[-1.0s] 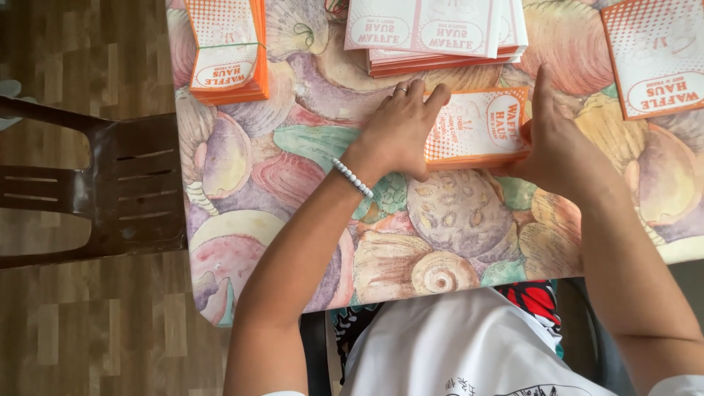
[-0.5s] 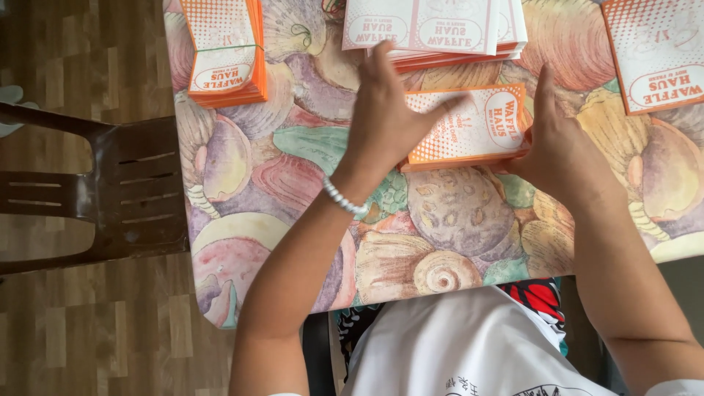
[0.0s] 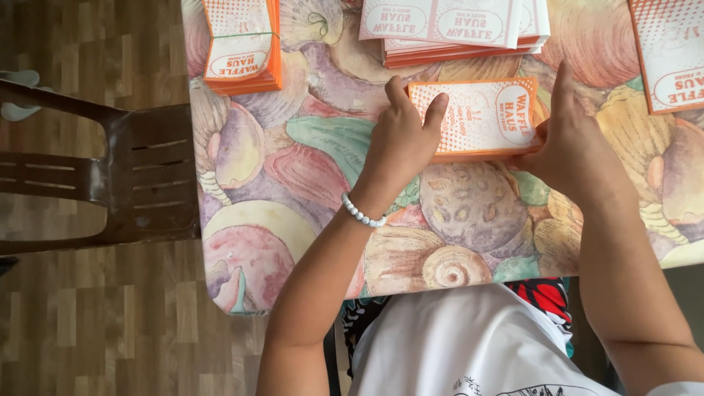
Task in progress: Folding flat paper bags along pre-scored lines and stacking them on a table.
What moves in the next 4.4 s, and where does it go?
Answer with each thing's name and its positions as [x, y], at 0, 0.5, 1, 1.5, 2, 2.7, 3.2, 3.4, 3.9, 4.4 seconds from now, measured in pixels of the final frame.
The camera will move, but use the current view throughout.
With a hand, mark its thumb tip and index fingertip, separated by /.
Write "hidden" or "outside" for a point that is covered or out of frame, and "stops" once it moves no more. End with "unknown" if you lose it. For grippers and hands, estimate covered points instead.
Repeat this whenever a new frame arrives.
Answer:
stack of folded orange-and-white paper bags: [473, 119] [475, 120] [471, 123] [471, 124] [485, 125] [473, 121] [464, 111] [413, 76] [395, 80] [400, 90]
left hand: [443, 97]/[401, 81] [457, 117]/[464, 76] [449, 133]/[438, 89] [446, 138]/[437, 94] [446, 136]/[440, 93] [449, 133]/[431, 81] [434, 121]/[360, 71] [395, 112]/[358, 65] [379, 124]/[361, 101] [387, 127]/[361, 114]
right hand: [511, 162]/[570, 62] [523, 101]/[552, 40] [451, 142]/[452, 88] [456, 143]/[455, 88] [453, 123]/[454, 74] [440, 112]/[451, 81] [449, 89]/[476, 82] [434, 63]/[442, 37] [437, 122]/[408, 45] [495, 92]/outside

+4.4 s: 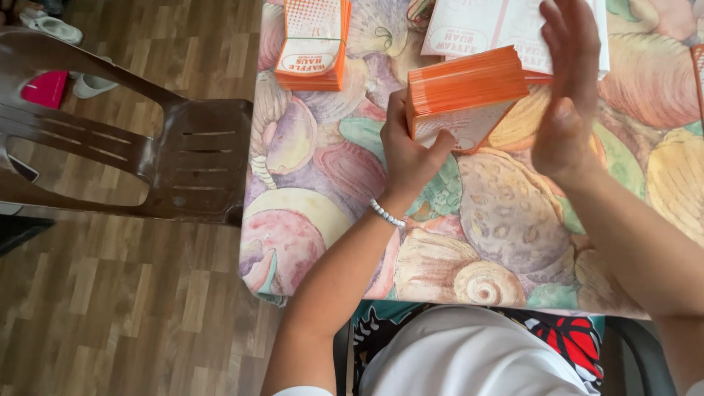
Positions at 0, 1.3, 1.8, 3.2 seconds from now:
stack of folded orange-and-white paper bags: [462, 99] [459, 117] [436, 149] [472, 181]
left hand: [443, 133]/[421, 118] [450, 118]/[446, 85] [392, 196]/[367, 74] [452, 183]/[457, 153]
right hand: [566, 101]/[576, 3] [500, 101]/[491, 78] [484, 117]/[472, 110] [476, 136]/[458, 132]

